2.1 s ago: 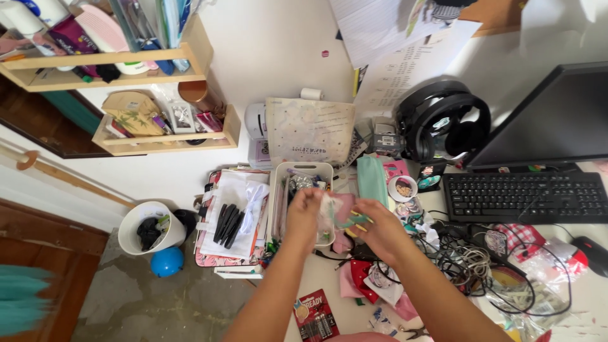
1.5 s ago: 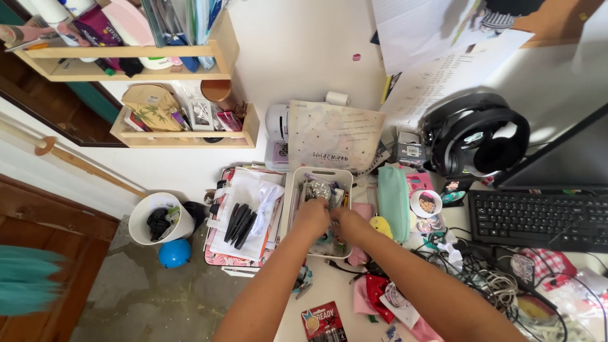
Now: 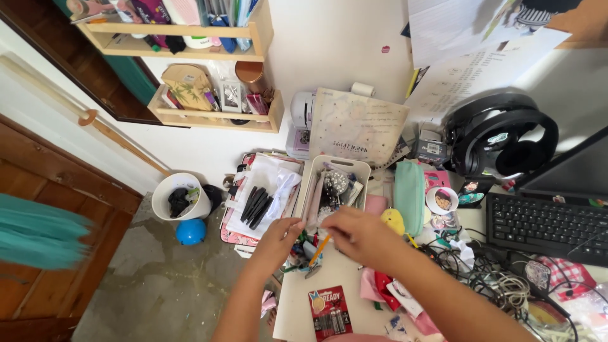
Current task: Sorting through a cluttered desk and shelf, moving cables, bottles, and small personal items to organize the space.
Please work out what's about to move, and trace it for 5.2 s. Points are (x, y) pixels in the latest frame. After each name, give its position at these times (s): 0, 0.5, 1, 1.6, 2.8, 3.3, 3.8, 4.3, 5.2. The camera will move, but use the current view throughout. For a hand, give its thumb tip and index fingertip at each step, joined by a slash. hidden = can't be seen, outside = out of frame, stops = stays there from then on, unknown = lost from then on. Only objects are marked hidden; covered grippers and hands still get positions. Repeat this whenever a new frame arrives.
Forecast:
yellow plush keychain: (392, 221) (392, 221) (392, 221) (392, 221) (458, 265) (443, 272) (415, 284) (414, 267) (394, 255)
round white badge: hidden hidden hidden hidden hidden (505, 308) (448, 292) (438, 285) (432, 276)
left hand: (302, 222)/(300, 221) (275, 232)/(292, 221) (269, 235)/(296, 222) (341, 261)/(352, 248) (409, 284)/(401, 282) (476, 278)/(465, 248) (435, 247)/(444, 253) (445, 283)/(437, 248) (409, 244)/(408, 226)
right hand: (332, 230)/(323, 227) (302, 253)/(290, 251) (298, 250)/(289, 247) (415, 250)/(410, 245) (495, 271)/(498, 258) (501, 267)/(498, 248) (446, 255)/(457, 245) (444, 246)/(452, 241) (433, 243)/(429, 233)

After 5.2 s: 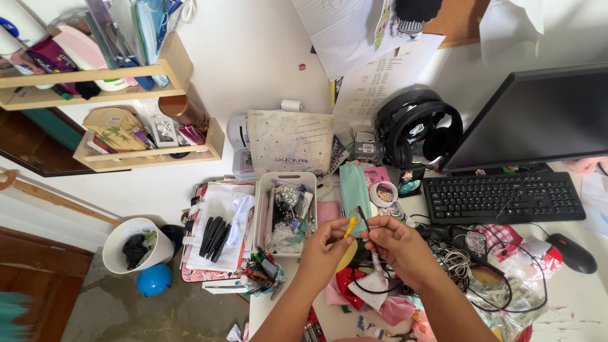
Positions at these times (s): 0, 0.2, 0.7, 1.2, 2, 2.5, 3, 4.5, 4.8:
yellow plush keychain: (347, 253) (350, 246) (339, 254) (313, 231) (303, 217) (292, 192) (284, 181) (297, 185) (297, 185)
round white badge: (377, 263) (383, 268) (371, 259) (350, 255) hidden hidden hidden (315, 200) (310, 199)
left hand: (351, 238)/(349, 222) (353, 234)/(350, 218) (334, 215)/(338, 219) (286, 201)/(292, 201) (298, 201)/(298, 198) (298, 167)/(298, 166) (274, 196)/(274, 182) (309, 219)/(295, 222) (304, 215)/(296, 215)
right hand: (372, 232)/(369, 224) (369, 234)/(365, 225) (373, 227)/(353, 231) (356, 252)/(348, 239) (315, 226)/(314, 214) (294, 180)/(298, 173) (289, 174)/(283, 166) (312, 191)/(312, 182) (311, 197)/(310, 188)

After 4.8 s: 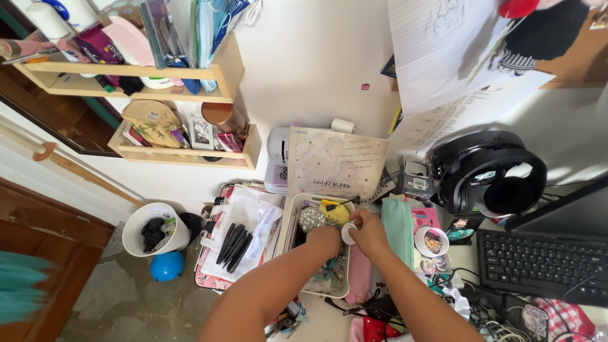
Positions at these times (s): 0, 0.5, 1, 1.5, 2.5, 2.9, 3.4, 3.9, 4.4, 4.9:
left hand: (338, 248)/(330, 246) (340, 236)/(328, 238) (331, 234)/(325, 238) (333, 248)/(326, 252) (328, 232)/(324, 231) (341, 241)/(326, 222) (408, 300)/(396, 279) outside/(431, 338) outside outside
right hand: (351, 231)/(350, 220) (348, 235)/(346, 228) (352, 243)/(348, 240) (343, 243)/(340, 243) (357, 247)/(352, 233) (407, 262)/(405, 249) (465, 275)/(464, 267) outside/(495, 329) outside outside

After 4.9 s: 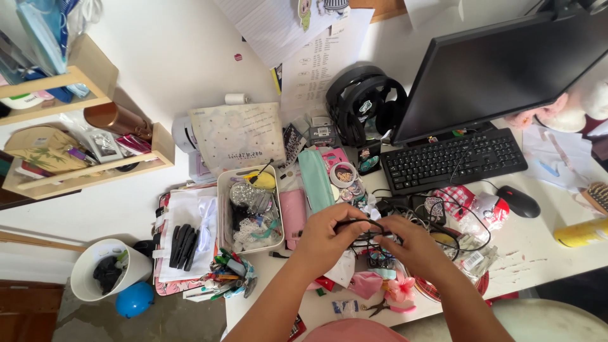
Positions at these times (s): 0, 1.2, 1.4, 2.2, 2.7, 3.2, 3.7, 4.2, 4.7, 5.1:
black power adapter with cable: hidden (347, 231) (347, 228) (312, 219) (284, 211) (285, 263) (328, 287) (320, 292) (312, 239) (324, 253)
left hand: (367, 223)/(368, 222) (353, 214)/(349, 220) (369, 186)/(349, 197) (409, 209)/(412, 187) (230, 129)/(282, 155) (263, 186)/(298, 206) (342, 195)/(357, 257) (327, 208)/(347, 254) (283, 201)/(288, 183) (319, 224)/(337, 235)
right hand: (376, 239)/(372, 228) (441, 208)/(449, 194) (388, 216)/(386, 197) (529, 36)/(457, 47) (346, 216)/(337, 217) (438, 177)/(422, 186) (337, 232)/(318, 200) (333, 212)/(324, 218) (340, 233)/(322, 224) (342, 236)/(334, 231)

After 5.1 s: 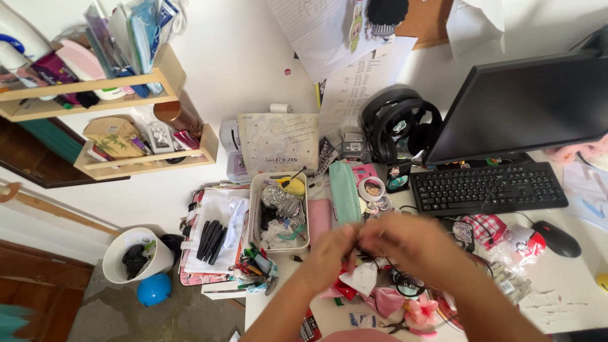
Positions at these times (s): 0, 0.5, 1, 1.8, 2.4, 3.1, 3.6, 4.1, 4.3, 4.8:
black power adapter with cable: (350, 258) (338, 244) (354, 290) (355, 276) (359, 283) hidden hidden (381, 274) stops
left hand: (351, 227)/(366, 241) (329, 213)/(326, 188) (349, 232)/(379, 225) (350, 222)/(379, 218) (367, 229)/(393, 228) (363, 221)/(365, 216) (359, 220)/(371, 222) (373, 227)/(373, 234) (376, 236)/(382, 228) (389, 250)/(383, 231)
right hand: (372, 242)/(364, 236) (365, 266)/(341, 236) (373, 220)/(362, 209) (374, 206)/(370, 207) (389, 210)/(389, 203) (368, 245)/(358, 238) (369, 222)/(370, 216) (379, 205)/(380, 208) (395, 200)/(396, 202) (403, 197)/(404, 200)

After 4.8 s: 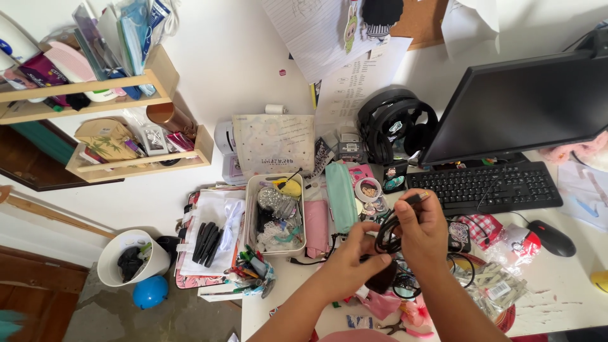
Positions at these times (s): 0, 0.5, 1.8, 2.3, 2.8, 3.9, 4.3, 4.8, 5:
black power adapter with cable: (382, 276) (367, 290) (375, 312) (361, 282) (358, 293) (355, 283) (345, 274) stops
left hand: (386, 254)/(380, 234) (379, 240)/(380, 248) (383, 246)/(396, 266) (351, 219)/(357, 234) (364, 237)/(383, 262) (350, 240)/(353, 265) (343, 228)/(360, 233) (342, 222)/(348, 237) (344, 224)/(349, 238)
right hand: (400, 201)/(401, 203) (393, 202)/(397, 204) (373, 249)/(370, 246) (400, 264)/(392, 266) (388, 228)/(376, 225) (379, 214)/(370, 204) (362, 237)/(356, 239) (370, 240)/(361, 240) (364, 232)/(360, 229)

